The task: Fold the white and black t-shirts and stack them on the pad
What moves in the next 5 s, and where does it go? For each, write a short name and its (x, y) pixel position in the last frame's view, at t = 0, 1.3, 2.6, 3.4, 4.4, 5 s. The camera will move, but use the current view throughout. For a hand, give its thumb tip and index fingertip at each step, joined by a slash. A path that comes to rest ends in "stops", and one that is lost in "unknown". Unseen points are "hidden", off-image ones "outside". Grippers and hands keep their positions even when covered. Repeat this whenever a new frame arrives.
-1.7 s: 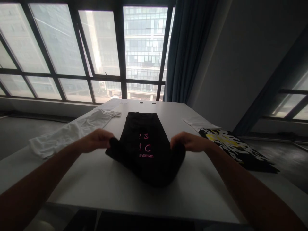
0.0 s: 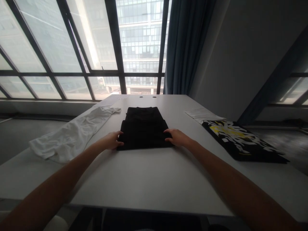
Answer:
black t-shirt with pink lettering: (144, 128) (149, 136) (150, 129) (150, 131) stops
left hand: (124, 144)/(124, 135) (134, 139)/(131, 130) (121, 125)/(123, 125) (130, 137)/(128, 131) (145, 133)/(143, 127) (142, 123)/(138, 120)
right hand: (165, 140)/(163, 133) (158, 139)/(159, 130) (178, 124)/(175, 121) (171, 132)/(171, 129) (149, 133)/(151, 128) (157, 122)/(161, 119)

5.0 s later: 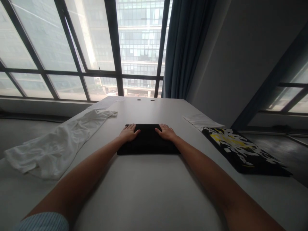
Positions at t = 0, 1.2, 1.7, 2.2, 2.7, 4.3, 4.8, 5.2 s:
black t-shirt with pink lettering: (147, 139) (149, 140) (161, 126) (182, 97) (196, 118) stops
white t-shirt: (60, 143) (60, 143) (60, 143) (60, 143) (60, 143) (144, 145) (152, 129) (137, 148)
left hand: (140, 129)/(136, 125) (129, 140)/(129, 134) (128, 141)/(130, 136) (129, 144)/(130, 139) (130, 145)/(129, 139) (117, 170)/(131, 150) (107, 135)/(106, 134) unknown
right hand: (156, 128)/(159, 124) (162, 126)/(161, 131) (172, 110)/(173, 109) (196, 82)/(199, 80) (208, 119)/(214, 116) unknown

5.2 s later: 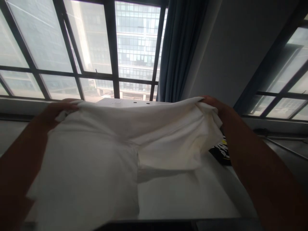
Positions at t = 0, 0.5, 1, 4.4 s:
white t-shirt: (135, 144) (145, 154) (146, 156) (141, 135)
right hand: (191, 103)/(192, 107) (174, 137)/(173, 136) (181, 138)/(177, 137) (198, 151)/(198, 150)

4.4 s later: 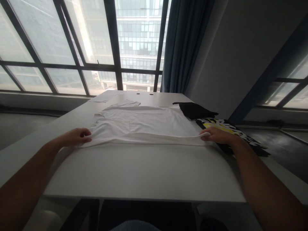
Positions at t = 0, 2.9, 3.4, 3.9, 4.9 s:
left hand: (93, 140)/(90, 138) (79, 143)/(75, 140) (116, 121)/(114, 116) unknown
right hand: (202, 140)/(202, 140) (203, 140)/(197, 134) (184, 132)/(183, 130) (186, 132)/(186, 132) (187, 131)/(186, 131)

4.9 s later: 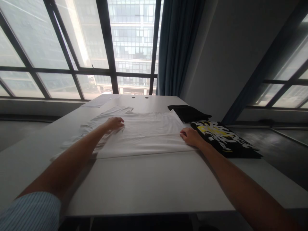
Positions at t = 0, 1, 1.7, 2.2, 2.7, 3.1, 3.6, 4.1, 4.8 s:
white t-shirt: (141, 133) (137, 134) (140, 133) (136, 133) (136, 134) (131, 135) stops
left hand: (123, 125)/(123, 123) (112, 123)/(110, 123) (100, 119)/(100, 118) (103, 133)/(105, 129) (90, 141)/(88, 137) (75, 146)/(73, 143) (71, 150)/(68, 148) (66, 151)/(63, 149) (91, 144)/(95, 137)
right hand: (181, 135)/(181, 135) (176, 134)/(174, 132) (123, 124)/(123, 121) (127, 138)/(126, 133) (154, 142)/(154, 135) (170, 137)/(173, 135) (176, 137)/(180, 135) (184, 138)/(183, 135) (165, 141)/(165, 135)

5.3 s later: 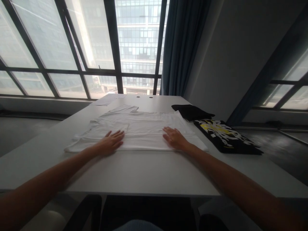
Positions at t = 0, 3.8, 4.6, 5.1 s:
white t-shirt: (139, 131) (143, 137) (142, 136) (137, 135)
right hand: (164, 136)/(162, 130) (188, 126)/(184, 126) (189, 128)/(186, 128) (154, 129)/(150, 127)

